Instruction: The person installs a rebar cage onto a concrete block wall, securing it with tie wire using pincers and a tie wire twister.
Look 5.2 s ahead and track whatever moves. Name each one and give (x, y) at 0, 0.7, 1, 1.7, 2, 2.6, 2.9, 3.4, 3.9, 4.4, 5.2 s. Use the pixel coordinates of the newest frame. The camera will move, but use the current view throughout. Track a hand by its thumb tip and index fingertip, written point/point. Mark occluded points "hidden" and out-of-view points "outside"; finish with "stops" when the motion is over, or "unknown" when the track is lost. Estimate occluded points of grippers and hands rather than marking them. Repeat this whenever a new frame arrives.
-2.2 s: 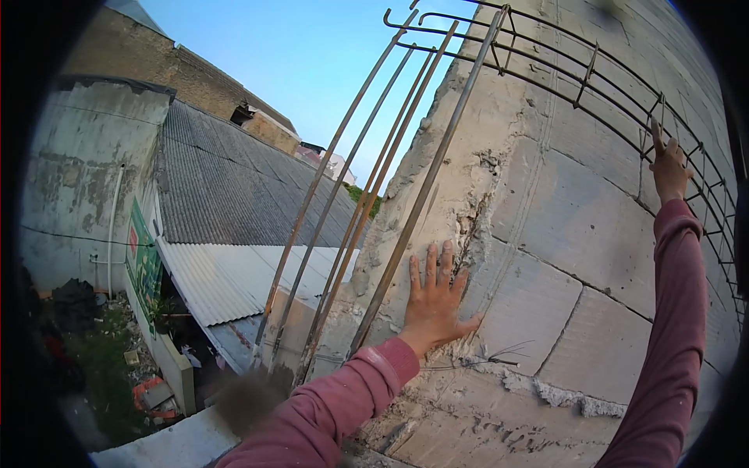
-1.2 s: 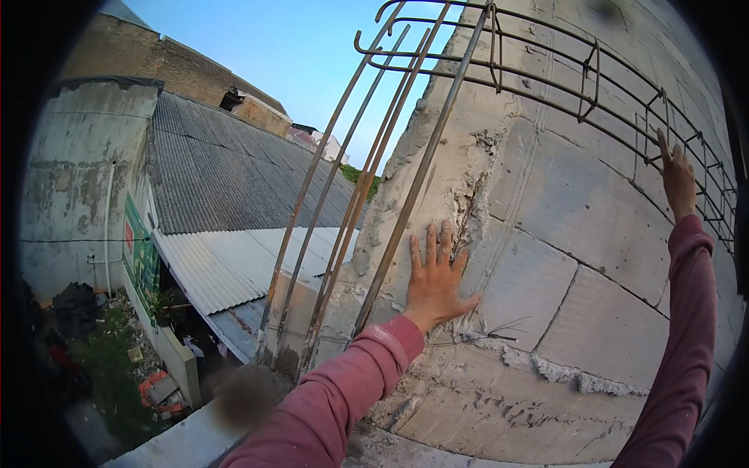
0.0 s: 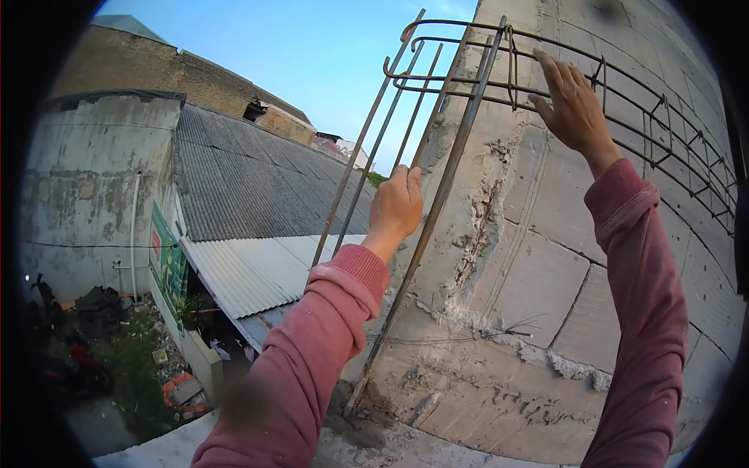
long rebar cage: (626, 115) (579, 70) (585, 76) (587, 70) (592, 73) (604, 82) (610, 109) (611, 108) (608, 106) (607, 103) (589, 77)
left hand: (416, 170)/(410, 183) (410, 173)/(407, 187) (413, 176)/(410, 188) (413, 179)/(411, 191) (413, 178)/(411, 189) (416, 178)/(413, 186) (420, 178)/(417, 189) (420, 179)/(418, 190) (421, 180)/(419, 190) (420, 180)/(420, 191) (438, 219)/(408, 181)
right hand: (543, 96)/(545, 61) (535, 63)/(541, 57) (526, 64)/(539, 42) (527, 52)/(543, 38) (528, 60)/(544, 53) (528, 73)/(547, 68) (528, 94)/(545, 82) (529, 94)/(546, 83) (528, 95)/(546, 84) (527, 103)/(542, 79) (541, 95)/(540, 55)

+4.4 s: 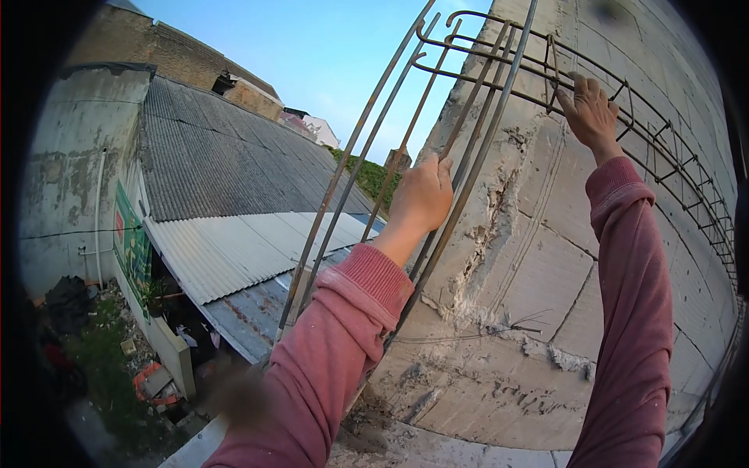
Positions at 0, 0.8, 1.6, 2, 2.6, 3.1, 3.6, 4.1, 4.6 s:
long rebar cage: (637, 115) (617, 84) (625, 90) (621, 90) (620, 87) (618, 77) (609, 66) (604, 68) (606, 47)
left hand: (447, 162)/(439, 174) (464, 209)/(427, 162) (464, 209)/(443, 184) (460, 210)/(441, 188) (466, 213)/(453, 182) (468, 214)/(446, 186) (470, 215)/(450, 195) (471, 214)/(450, 194) (461, 212)/(447, 198)
right hand: (557, 96)/(574, 75) (563, 89)/(571, 51) (581, 83)/(572, 47) (575, 81)/(567, 48) (573, 72)/(569, 37) (572, 68)/(568, 32) (573, 54)/(571, 24) (534, 68)/(562, 48) (538, 57)/(551, 48)

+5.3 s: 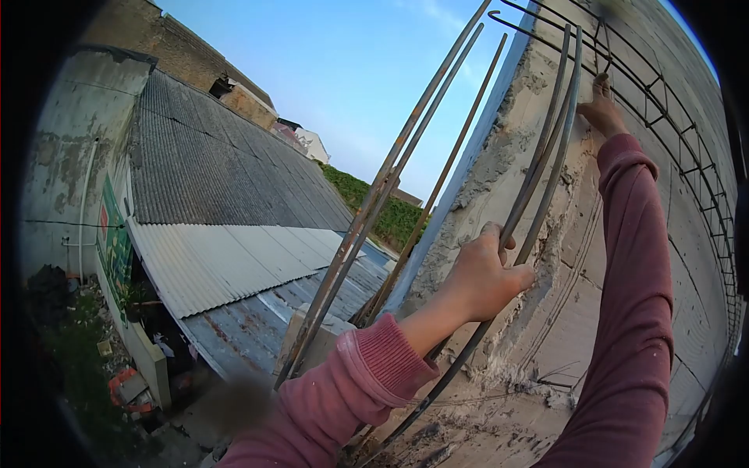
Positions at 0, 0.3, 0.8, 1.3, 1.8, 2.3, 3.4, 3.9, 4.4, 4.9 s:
long rebar cage: (653, 101) (650, 96) (652, 95) (657, 96) (657, 102) (663, 103) (662, 102) (659, 102) (667, 99) (670, 107)
left hand: (525, 273)/(503, 250) (523, 272)/(502, 252) (513, 262)/(496, 252) (519, 264)/(498, 247) (516, 263)/(496, 248) (529, 267)/(486, 226) (430, 151)/(445, 168) (434, 152)/(439, 167) stops
right hand: (578, 104)/(600, 77) (579, 104)/(595, 83) (579, 104)/(601, 69) (578, 104)/(604, 65) (577, 105)/(596, 71) (579, 112)/(600, 74) (577, 109)/(601, 65) (577, 111)/(597, 67) (579, 113)/(607, 71) (589, 104)/(603, 52)

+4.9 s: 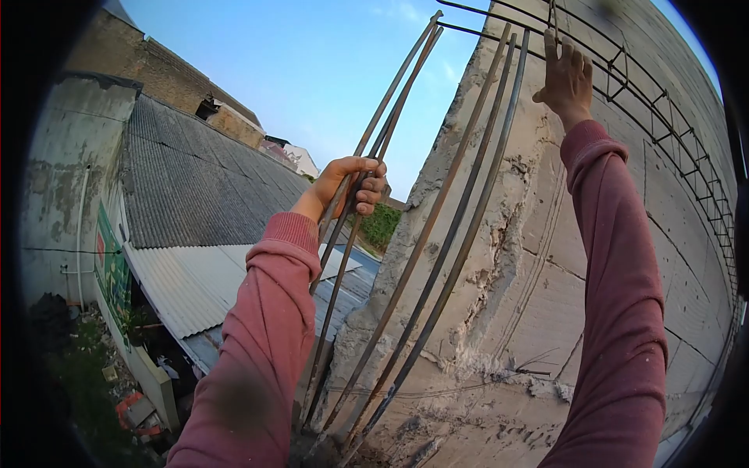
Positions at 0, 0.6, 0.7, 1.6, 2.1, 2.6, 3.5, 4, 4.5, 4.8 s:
long rebar cage: (626, 80) (618, 79) (619, 82) (632, 105) (634, 106) (637, 112) (643, 131) (640, 136) (643, 153) (645, 163)
left hand: (373, 160)/(382, 171) (373, 161)/(381, 172) (374, 161)/(383, 171) (380, 163)/(386, 174) (368, 172)/(383, 179) (353, 285)/(332, 262) (353, 280)/(326, 258) (334, 288)/(331, 266) (252, 338)/(266, 321) (231, 361)/(250, 364)
right hand: (541, 91)/(548, 37) (533, 83)/(547, 42) (538, 84)/(548, 44) (548, 105)/(543, 55) (554, 104)/(543, 55) (552, 108)/(543, 56) (548, 136)/(544, 81) (552, 133)/(543, 85) (546, 136)/(536, 100) (550, 138)/(539, 98)

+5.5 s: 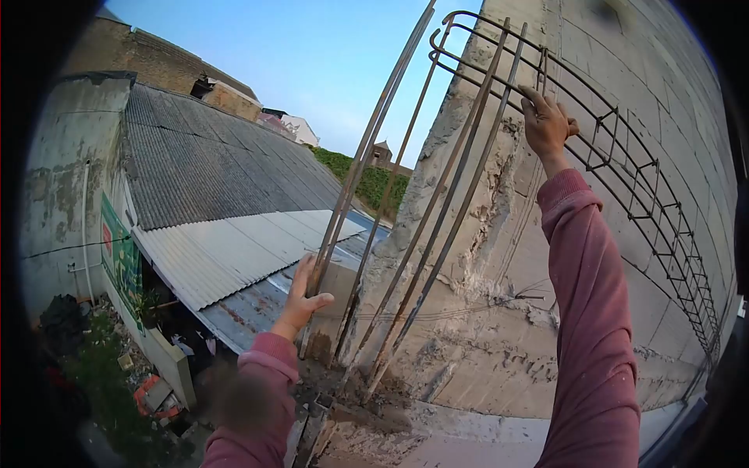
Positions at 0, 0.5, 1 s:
long rebar cage: (614, 146) (618, 153) (668, 239)
left hand: (325, 292)/(311, 260) (322, 279)/(325, 294) (313, 274)/(310, 292)
right hand: (526, 100)/(524, 89) (526, 100)/(525, 93) (531, 113)/(523, 105)

